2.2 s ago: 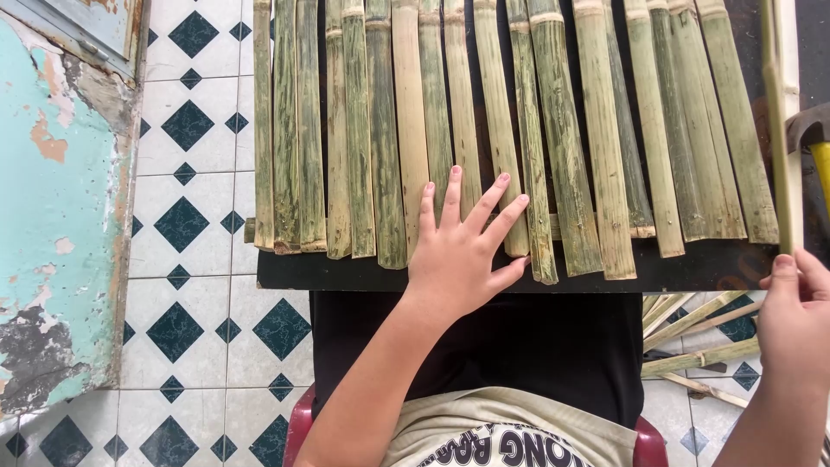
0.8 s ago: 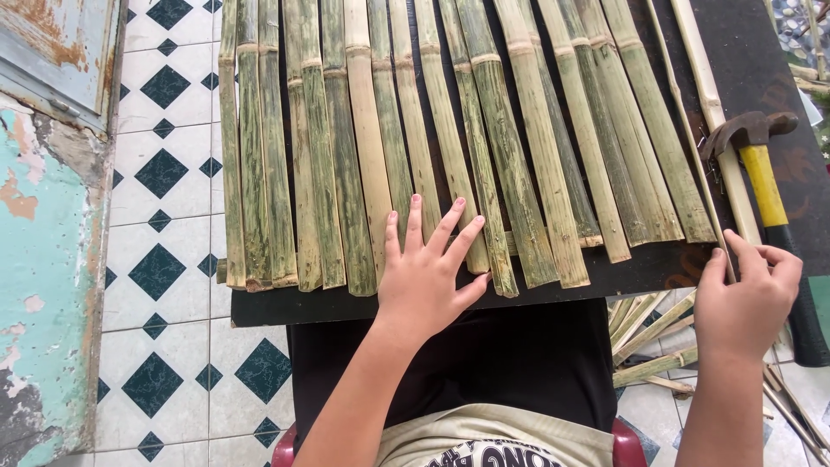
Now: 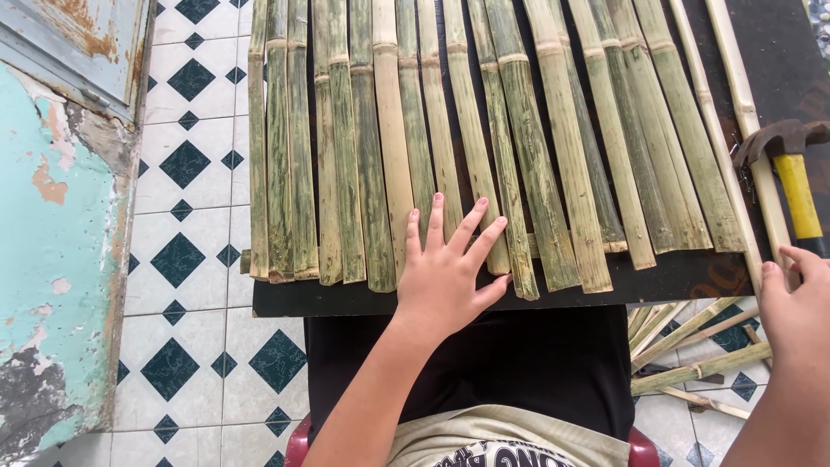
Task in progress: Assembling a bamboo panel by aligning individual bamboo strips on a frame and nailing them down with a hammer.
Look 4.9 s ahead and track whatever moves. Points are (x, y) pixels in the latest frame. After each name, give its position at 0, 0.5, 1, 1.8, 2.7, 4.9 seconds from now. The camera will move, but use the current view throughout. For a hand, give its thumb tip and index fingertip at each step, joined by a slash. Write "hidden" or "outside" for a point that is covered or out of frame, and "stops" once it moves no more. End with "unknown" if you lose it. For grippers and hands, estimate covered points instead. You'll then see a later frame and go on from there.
thin bamboo strip: (715, 130) (714, 134) (717, 140) (721, 157) stops
pale bamboo strip: (748, 123) (748, 123) (748, 123) (753, 131) hidden (827, 116)
right hand: (770, 261)/(786, 245) (777, 272)/(772, 250) (780, 272)/(787, 260) (758, 245)/(781, 255) outside/(808, 235) (801, 221)/(813, 231)

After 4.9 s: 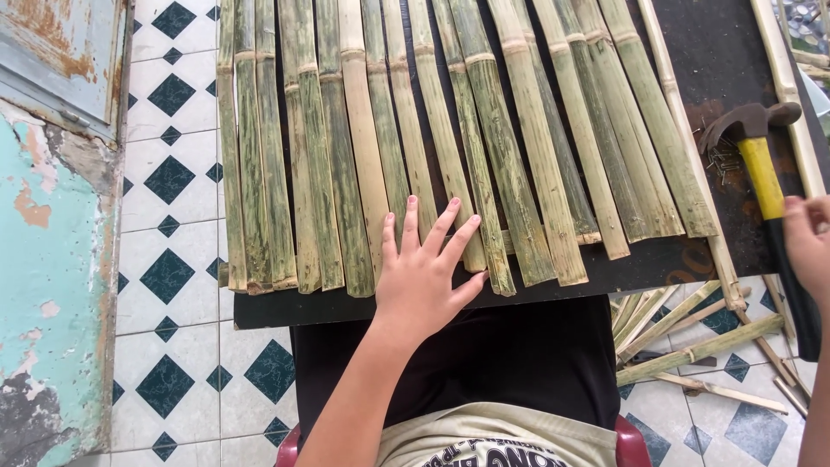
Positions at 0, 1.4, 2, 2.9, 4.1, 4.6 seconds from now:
claw hammer with yellow and black handle: (774, 217) (623, 373) (588, 406) (562, 403) (504, 377) (479, 383)
left hand: (485, 276)/(476, 217) (455, 264)/(474, 219) (494, 181)/(489, 141) (491, 150)/(499, 111) (444, 132)/(431, 96) (453, 111)/(438, 100)
right hand: (772, 202)/(784, 211) (629, 339)/(604, 373) (575, 411)/(555, 406) (539, 397)/(534, 409) (473, 384)/(477, 386) (454, 392)/(465, 396)

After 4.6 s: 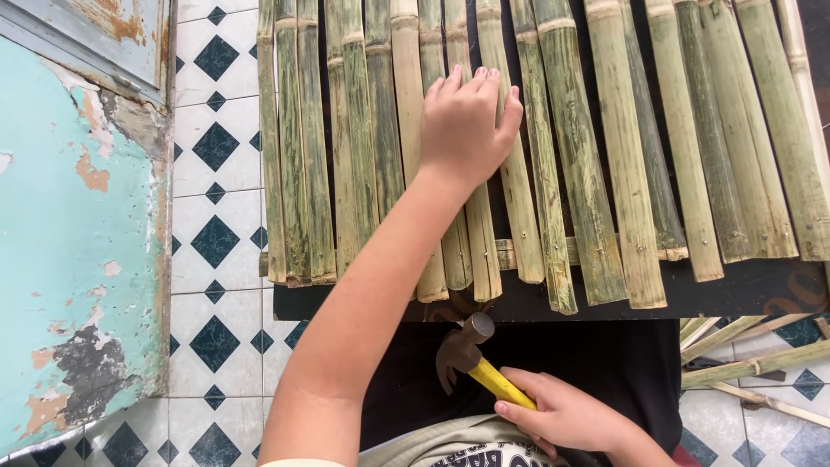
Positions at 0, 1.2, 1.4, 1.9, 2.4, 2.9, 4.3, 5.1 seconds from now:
claw hammer with yellow and black handle: (521, 402) (733, 440) (753, 401) (710, 268) (738, 195) (719, 200) (721, 208) (721, 208)
left hand: (515, 95)/(497, 79) (476, 96)/(503, 52) (477, 96)/(504, 51) (478, 93)/(501, 50) (478, 94)/(499, 50) (477, 93)/(499, 49) (493, 91)/(510, 88) (578, 351)/(607, 340)
right hand: (493, 408)/(505, 412) (733, 404)/(699, 416) (780, 358)/(723, 367) (690, 216)/(691, 244) (711, 138)/(734, 185) (723, 123)/(743, 179) outside/(819, 228) (591, 343)/(590, 351)

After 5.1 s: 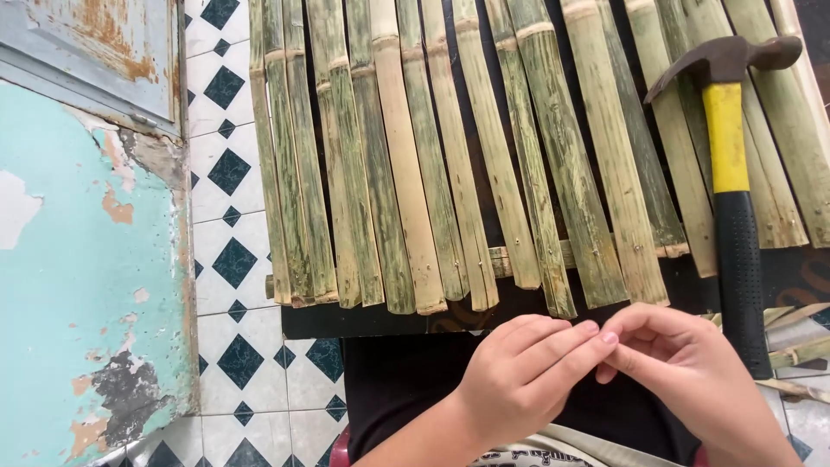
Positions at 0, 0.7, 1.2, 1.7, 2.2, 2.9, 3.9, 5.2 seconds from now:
left hand: (580, 352)/(609, 340) (530, 376)/(529, 372) (525, 371)/(522, 378) (519, 368)/(526, 369) (523, 359)/(527, 355) (544, 365)/(535, 374) (568, 410)/(561, 405) (536, 371)/(546, 339)
right hand: (602, 342)/(602, 350) (529, 387)/(521, 378) (520, 370)/(525, 378) (519, 370)/(527, 377) (522, 362)/(519, 364) (532, 321)/(527, 309) (531, 307)/(529, 294) (528, 306)/(527, 289)

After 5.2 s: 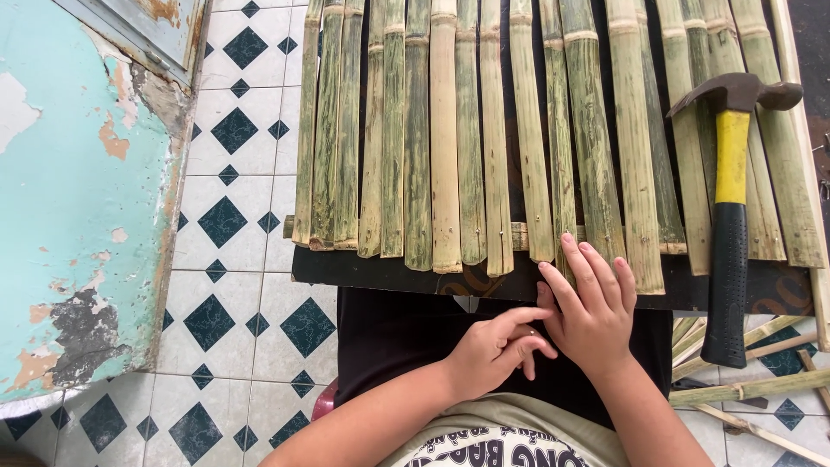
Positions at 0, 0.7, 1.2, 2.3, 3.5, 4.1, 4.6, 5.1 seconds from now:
left hand: (540, 343)/(551, 316) (543, 340)/(551, 339) (546, 343)/(539, 335) (545, 326)/(544, 319) (537, 329)/(537, 328) (535, 324)/(535, 323) (535, 323)/(534, 321) (536, 330)/(537, 328)

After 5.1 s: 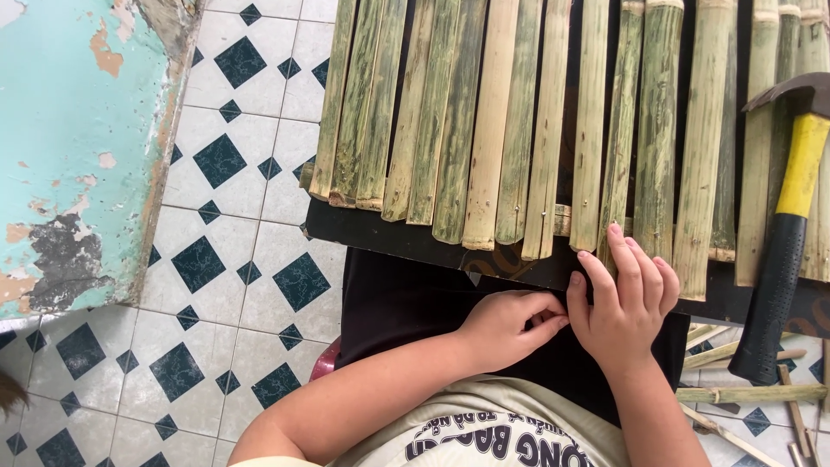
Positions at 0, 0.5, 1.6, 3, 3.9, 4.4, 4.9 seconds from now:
left hand: (563, 319)/(562, 317) (563, 329)/(559, 331) (557, 349)/(551, 349) (549, 348)/(553, 341) (551, 352)/(549, 345) (552, 355)/(522, 358) (567, 384)/(528, 384)

